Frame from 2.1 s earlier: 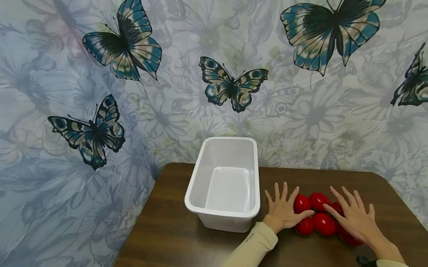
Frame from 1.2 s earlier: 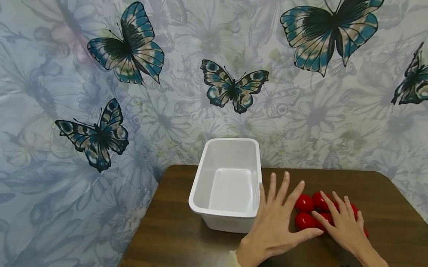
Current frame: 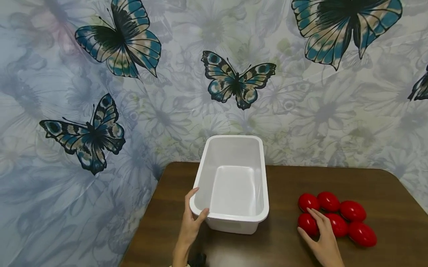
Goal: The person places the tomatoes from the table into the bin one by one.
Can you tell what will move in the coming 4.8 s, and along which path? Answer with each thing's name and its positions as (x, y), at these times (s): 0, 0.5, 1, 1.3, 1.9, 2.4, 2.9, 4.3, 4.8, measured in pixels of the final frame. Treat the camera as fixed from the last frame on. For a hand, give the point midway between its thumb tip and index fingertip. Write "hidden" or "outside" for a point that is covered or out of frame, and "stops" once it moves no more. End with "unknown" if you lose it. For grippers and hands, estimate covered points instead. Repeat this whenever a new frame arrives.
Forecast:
red tomato: (308, 224) (308, 224) (289, 168) (248, 149) (242, 153) (243, 153) (234, 207) stops
right hand: (306, 219) (306, 222) (288, 167) (248, 146) (240, 150) (241, 151) (247, 150) (303, 201) (303, 202)

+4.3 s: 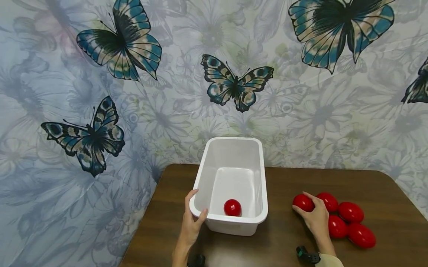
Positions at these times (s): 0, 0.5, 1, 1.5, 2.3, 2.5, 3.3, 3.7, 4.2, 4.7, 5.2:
red tomato: (303, 203) (303, 204) (303, 203) (304, 202) (270, 152) (251, 149) (249, 156) (247, 170) stops
right hand: (301, 201) (301, 202) (301, 202) (301, 202) (267, 150) (248, 146) (245, 154) (247, 151) (260, 155) (323, 194) (325, 219)

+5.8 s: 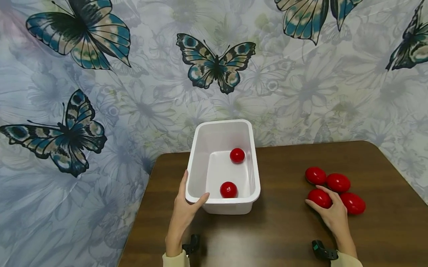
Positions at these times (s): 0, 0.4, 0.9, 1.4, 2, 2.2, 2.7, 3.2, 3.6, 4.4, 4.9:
red tomato: (320, 199) (319, 197) (260, 143) (232, 143) (232, 148) (230, 175) stops
right hand: (315, 195) (313, 192) (254, 140) (224, 140) (225, 143) (227, 143) (230, 143) (268, 145) (322, 153) (306, 174) (307, 174)

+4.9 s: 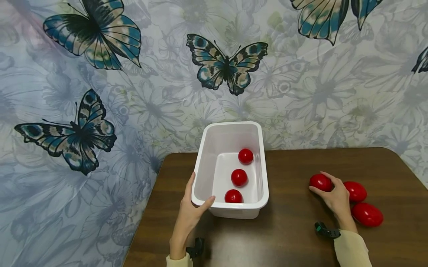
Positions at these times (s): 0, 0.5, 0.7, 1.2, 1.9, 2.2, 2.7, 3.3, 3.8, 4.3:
red tomato: (320, 183) (319, 175) (315, 160) (262, 136) (238, 141) (238, 144) (236, 147) (228, 165) stops
right hand: (319, 180) (318, 170) (314, 154) (260, 133) (236, 137) (235, 140) (235, 143) (236, 141) (253, 140) (368, 185)

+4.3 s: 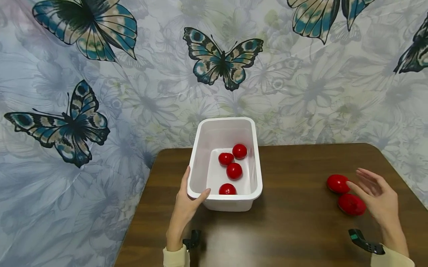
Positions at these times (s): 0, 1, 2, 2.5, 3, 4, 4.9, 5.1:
red tomato: (352, 205) (352, 204) (349, 200) (308, 146) (238, 130) (232, 138) (236, 168) (236, 168)
right hand: (354, 177) (348, 198) (347, 194) (305, 143) (233, 127) (227, 136) (254, 134) (285, 138)

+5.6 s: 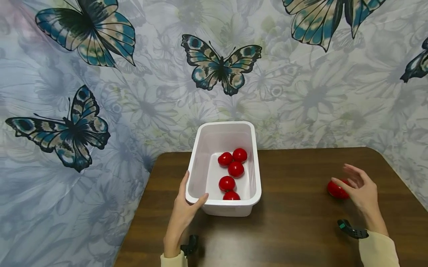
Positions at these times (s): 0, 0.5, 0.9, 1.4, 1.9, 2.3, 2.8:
red tomato: (338, 188) (340, 184) (337, 183) (279, 137) (230, 136) (228, 172) (228, 172)
right hand: (341, 173) (336, 181) (335, 176) (275, 131) (225, 135) (230, 132) (235, 134)

